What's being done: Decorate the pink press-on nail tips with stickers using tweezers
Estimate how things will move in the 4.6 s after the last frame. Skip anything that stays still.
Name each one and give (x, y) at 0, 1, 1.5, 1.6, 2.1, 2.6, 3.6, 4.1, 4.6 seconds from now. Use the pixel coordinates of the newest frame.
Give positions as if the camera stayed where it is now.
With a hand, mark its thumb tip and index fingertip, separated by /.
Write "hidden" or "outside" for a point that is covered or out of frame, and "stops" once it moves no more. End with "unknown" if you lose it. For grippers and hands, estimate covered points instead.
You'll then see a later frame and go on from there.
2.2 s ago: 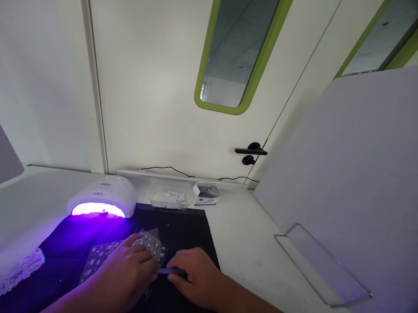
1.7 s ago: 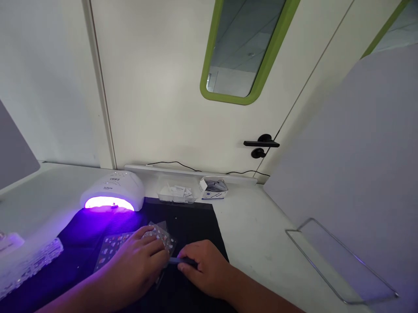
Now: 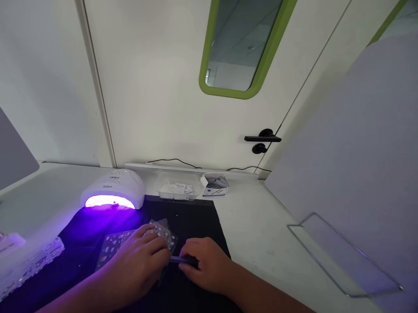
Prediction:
right hand: (181, 269)/(181, 264) (180, 263)/(181, 265) (179, 262)/(181, 264) (179, 262)/(180, 264) (178, 259)/(181, 263) (178, 259)/(180, 262) (177, 263)/(184, 262) (177, 262)/(182, 263) (179, 256)/(186, 265)

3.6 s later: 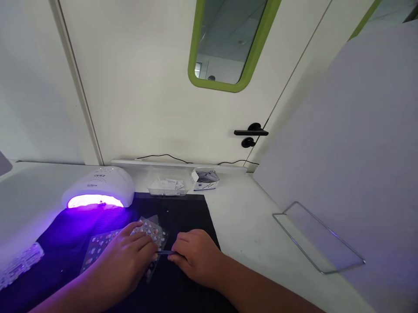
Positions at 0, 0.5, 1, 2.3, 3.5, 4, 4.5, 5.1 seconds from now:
left hand: (154, 250)/(156, 259) (154, 248)/(153, 260) (155, 246)/(153, 257) (156, 252)/(150, 264) (156, 250)/(161, 251) (156, 248)/(161, 251) (155, 248)/(158, 255) (153, 248)/(163, 250)

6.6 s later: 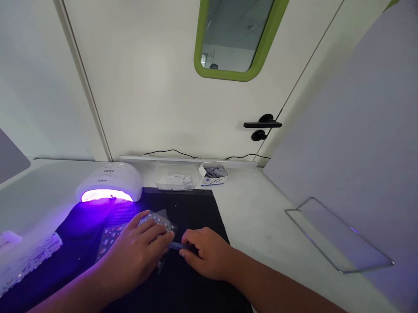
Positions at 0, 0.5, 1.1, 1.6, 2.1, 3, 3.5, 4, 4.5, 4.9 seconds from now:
left hand: (164, 243)/(174, 240) (161, 243)/(171, 244) (161, 243)/(169, 247) (161, 245)/(169, 248) (162, 245)/(168, 250) (163, 245)/(165, 251) (165, 246)/(164, 252) (165, 246)/(162, 249) (164, 244)/(161, 246) (163, 244)/(156, 251)
right hand: (182, 253)/(183, 250) (187, 255)/(186, 250) (186, 254)/(186, 252) (186, 255)/(187, 253) (185, 255)/(186, 254) (184, 253)/(186, 254) (180, 257)/(182, 252) (177, 253)/(181, 252) (175, 247)/(180, 249) (174, 252)/(178, 249)

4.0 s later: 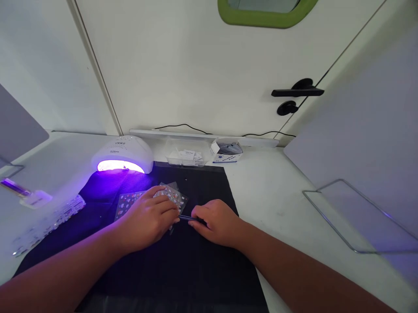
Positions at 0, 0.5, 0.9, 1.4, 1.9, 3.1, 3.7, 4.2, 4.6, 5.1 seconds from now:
left hand: (179, 214)/(177, 217) (178, 213)/(175, 215) (178, 213)/(171, 219) (177, 212)/(170, 219) (176, 212)/(168, 218) (175, 216)/(169, 215) (173, 216)/(172, 214) stops

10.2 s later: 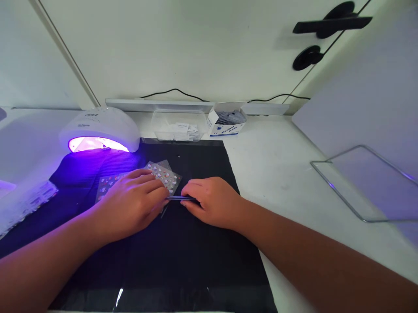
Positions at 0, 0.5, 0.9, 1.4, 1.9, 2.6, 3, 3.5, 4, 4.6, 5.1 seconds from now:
dark blue tweezers: (181, 198) (183, 197) (185, 196) (185, 195) stops
left hand: (167, 197)/(165, 199) (167, 196)/(164, 201) (168, 194)/(164, 201) (170, 193)/(164, 200) (170, 194)/(163, 198) (170, 193)/(168, 193) (170, 192)/(165, 195) (170, 192)/(162, 197) (167, 193)/(169, 192) stops
right hand: (183, 201)/(183, 198) (185, 199)/(185, 197) (186, 199)/(184, 195) (187, 198)/(185, 195) (187, 196)/(186, 194) (185, 193)/(185, 193) (183, 195)/(184, 194) stops

